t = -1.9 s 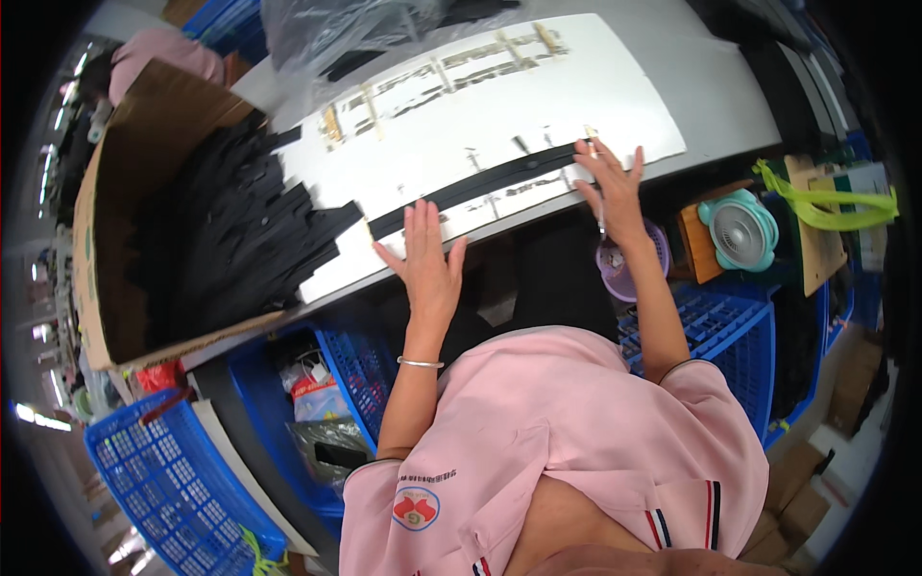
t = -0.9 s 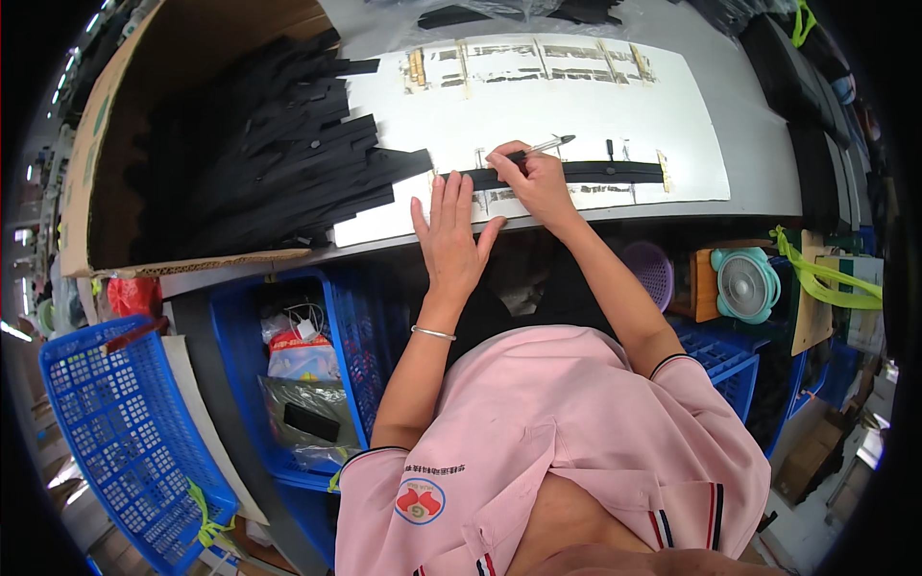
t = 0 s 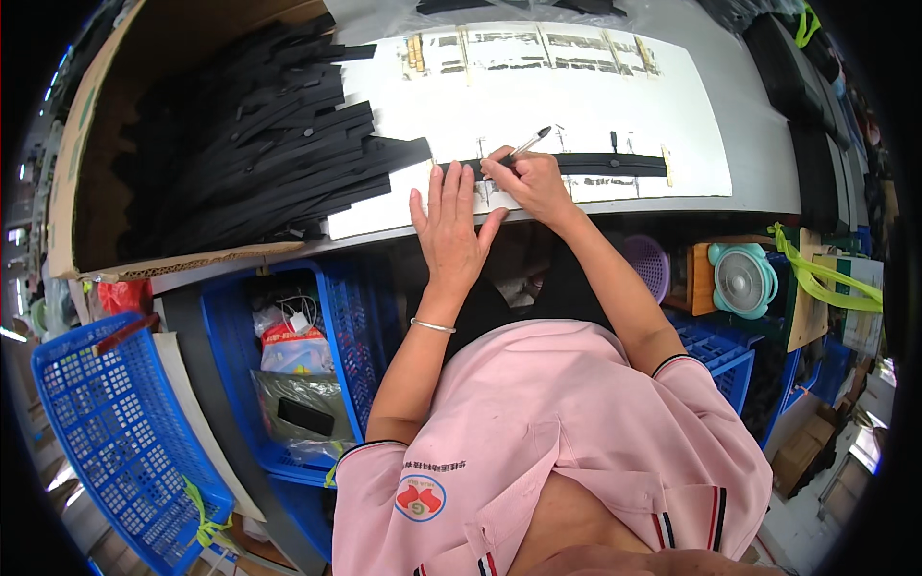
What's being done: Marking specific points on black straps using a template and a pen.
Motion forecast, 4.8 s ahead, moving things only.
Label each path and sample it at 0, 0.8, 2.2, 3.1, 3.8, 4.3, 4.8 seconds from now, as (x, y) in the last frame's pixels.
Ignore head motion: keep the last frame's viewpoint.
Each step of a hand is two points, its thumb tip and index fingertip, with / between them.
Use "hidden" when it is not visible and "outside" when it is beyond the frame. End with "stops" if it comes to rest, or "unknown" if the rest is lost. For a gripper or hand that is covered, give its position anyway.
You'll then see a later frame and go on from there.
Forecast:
ballpoint pen: (519, 150) (604, 142) (658, 155) (648, 151) (674, 160) (678, 158) (671, 165)
black zipper strap: (559, 164) (559, 164) (559, 164) (559, 164) (551, 165) (548, 109) (548, 109)
black zipper strap: hidden hidden hidden hidden hidden (314, 176) (412, 176)
right hand: (489, 166)/(494, 173) (570, 142)/(569, 150) (621, 150)/(612, 159) (628, 144)/(625, 152) (645, 153)/(637, 161) (649, 146)/(638, 150) (637, 144)/(634, 137)

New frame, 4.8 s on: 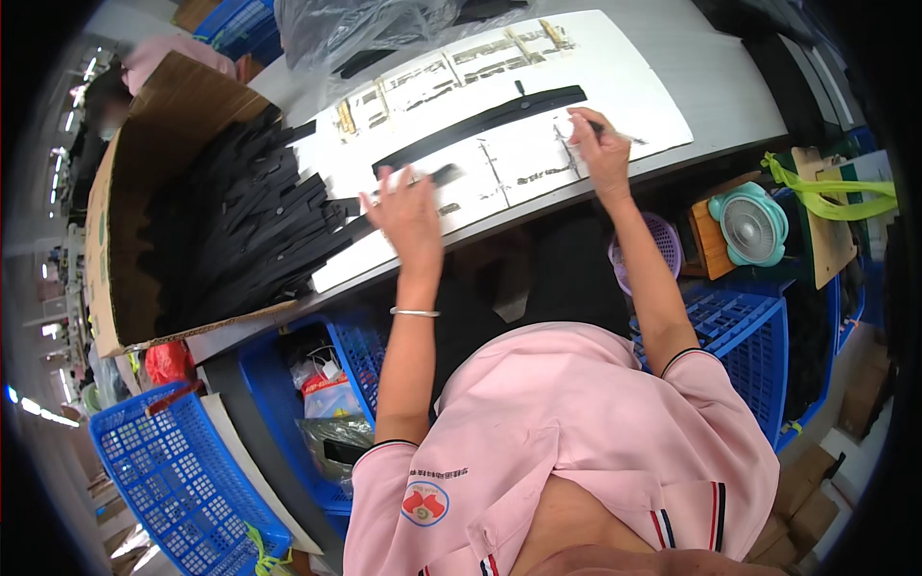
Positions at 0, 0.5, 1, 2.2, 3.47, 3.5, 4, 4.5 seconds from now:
ballpoint pen: (612, 134) (570, 207) (606, 196) (463, 171) (528, 145) (529, 144) (523, 141) (607, 113)
black zipper strap: (360, 226) (465, 184) (483, 177) stops
left hand: (429, 191)/(426, 180) (489, 209)/(462, 175) (445, 233)/(406, 207) (454, 229)/(413, 204) (509, 213)/(485, 178) (509, 212)/(486, 179) (507, 209)/(486, 180) (501, 209)/(482, 179)
right hand: (570, 126)/(567, 120) (563, 175)/(563, 148) (599, 161)/(596, 137) (433, 189)/(441, 196) (498, 151)/(502, 160) (498, 151)/(503, 159) (497, 159)/(503, 167) (573, 116)/(567, 130)

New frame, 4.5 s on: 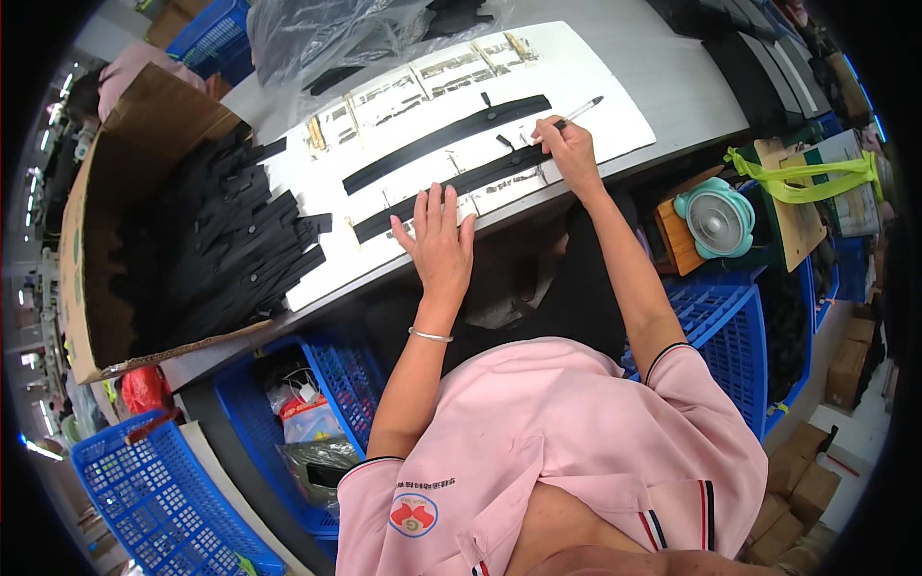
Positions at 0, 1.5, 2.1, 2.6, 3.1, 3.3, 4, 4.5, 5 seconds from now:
ballpoint pen: (569, 118) (572, 131) (587, 129) (579, 127) (588, 128) (546, 156) (583, 200) (570, 194) (438, 182)
black zipper strap: (458, 184) (452, 192) (449, 144) stops
black zipper strap: hidden hidden hidden (246, 277) (306, 246) (383, 224) (459, 190) (452, 191) (459, 186)
left hand: (468, 220)/(448, 190) (518, 185)/(511, 154) (421, 177)/(400, 153) (297, 243)/(267, 234) (378, 219)/(374, 198) (470, 204)/(456, 173) (445, 244)/(398, 213) (425, 245)/(379, 220) (430, 242)/(382, 219)
right hand: (535, 123)/(530, 138) (544, 139)/(543, 155) (554, 128)/(546, 140) (547, 129)/(540, 139) (551, 128)/(542, 131) (524, 154)/(517, 140) (561, 176)/(557, 152) (535, 167)/(528, 146) (404, 200)/(411, 204)

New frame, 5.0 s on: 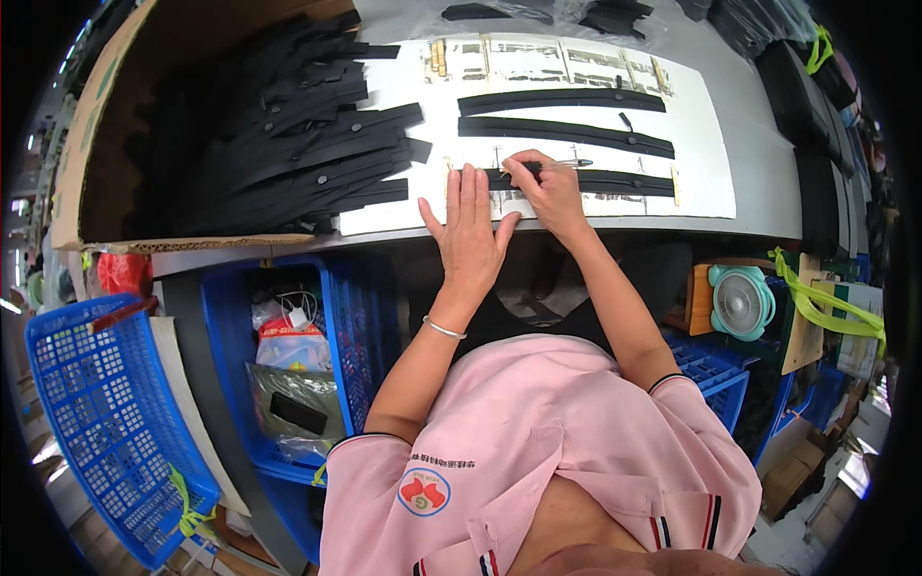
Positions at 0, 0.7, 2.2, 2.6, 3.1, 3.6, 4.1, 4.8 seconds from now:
ballpoint pen: (550, 164) (545, 166) (616, 172) (604, 171) (679, 173) (670, 173) (670, 175) (682, 181)
left hand: (514, 217)/(479, 174) (513, 216)/(480, 174) (569, 226)/(560, 185) (565, 224)/(560, 183) (560, 223)/(554, 185) (625, 190)/(624, 177) (623, 189)/(621, 181) (613, 210)/(611, 177)
right hand: (510, 166)/(511, 171) (505, 174)/(507, 184) (583, 166)/(581, 175) (578, 174)/(577, 176) (652, 163)/(642, 171) (644, 164)/(636, 170) (644, 171)/(636, 179) (656, 174)/(648, 184)

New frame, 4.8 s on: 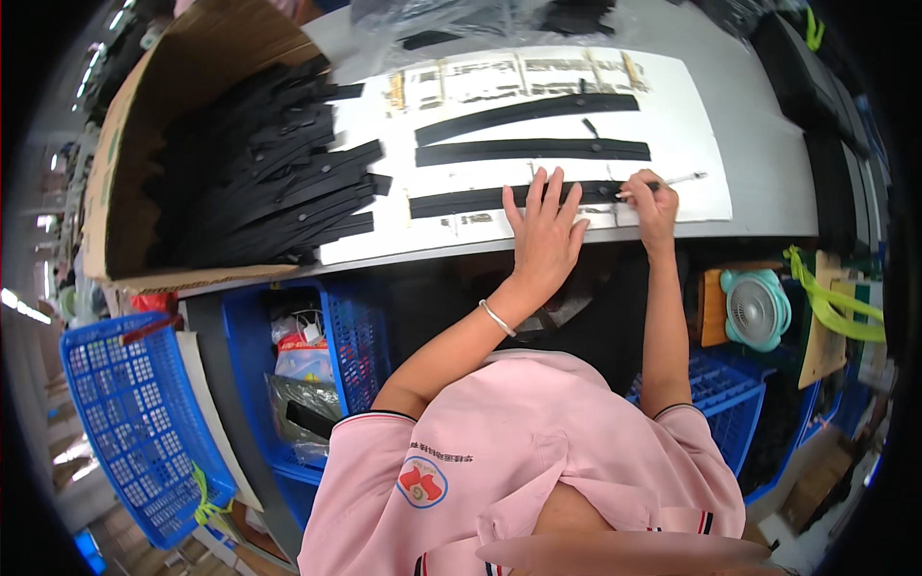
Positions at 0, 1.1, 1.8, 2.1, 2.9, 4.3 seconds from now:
ballpoint pen: (663, 183) (670, 178) (676, 188) (579, 245) (654, 244) (502, 187)
black zipper strap: (526, 194) (522, 136) stops
black zipper strap: hidden (290, 224) (371, 210) (450, 193) (528, 192) (526, 194)
left hand: (585, 222)/(579, 188) (387, 201)/(387, 192) (455, 195)/(453, 179) (541, 216)/(532, 178) (471, 237)/(439, 199) (477, 236)/(445, 198)
right hand: (633, 179)/(626, 190) (638, 166)/(630, 169) (637, 164)/(629, 159) (561, 209)/(565, 184) (645, 209)/(650, 187) (467, 196)/(470, 201)

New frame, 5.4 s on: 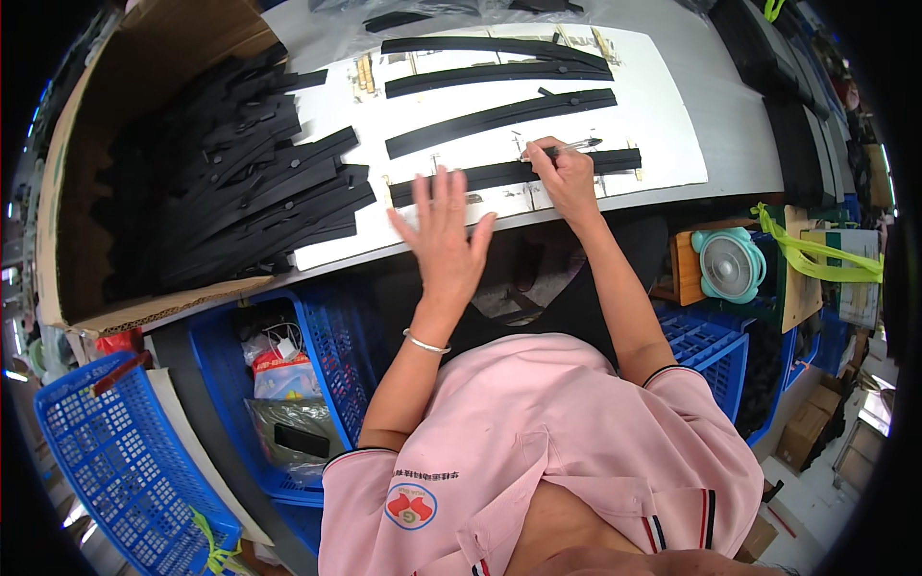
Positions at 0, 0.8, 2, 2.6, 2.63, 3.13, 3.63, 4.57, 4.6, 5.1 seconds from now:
ballpoint pen: (562, 148) (561, 150) (621, 137) (627, 138) (635, 139) (648, 145) (646, 141) (635, 207) (636, 206) (644, 208)
black zipper strap: (500, 115) (500, 115) (500, 115) (500, 115) (500, 115) (498, 88) stops
black zipper strap: (513, 171) (513, 171) (513, 171) (509, 166) (511, 164) (506, 102) stops
black zipper strap: hidden hidden hidden hidden hidden hidden (251, 195) (511, 162) (510, 163) (510, 169)
left hand: (488, 216)/(459, 174) (510, 203)/(506, 182) (579, 163)/(576, 156) (576, 163)/(579, 147) (576, 165)/(581, 145) (551, 115)/(541, 81) (302, 181)/(298, 165) (504, 193)/(500, 170) (498, 196)/(492, 171) (462, 220)/(433, 184)
right hand: (530, 148)/(530, 157) (531, 161)/(530, 173) (599, 135)/(592, 144) (602, 139)/(596, 153) (606, 139)/(600, 154) (616, 138)/(606, 149) (614, 135)/(605, 144) (613, 178)/(618, 159) (616, 177)/(619, 158) (631, 172)/(627, 158)

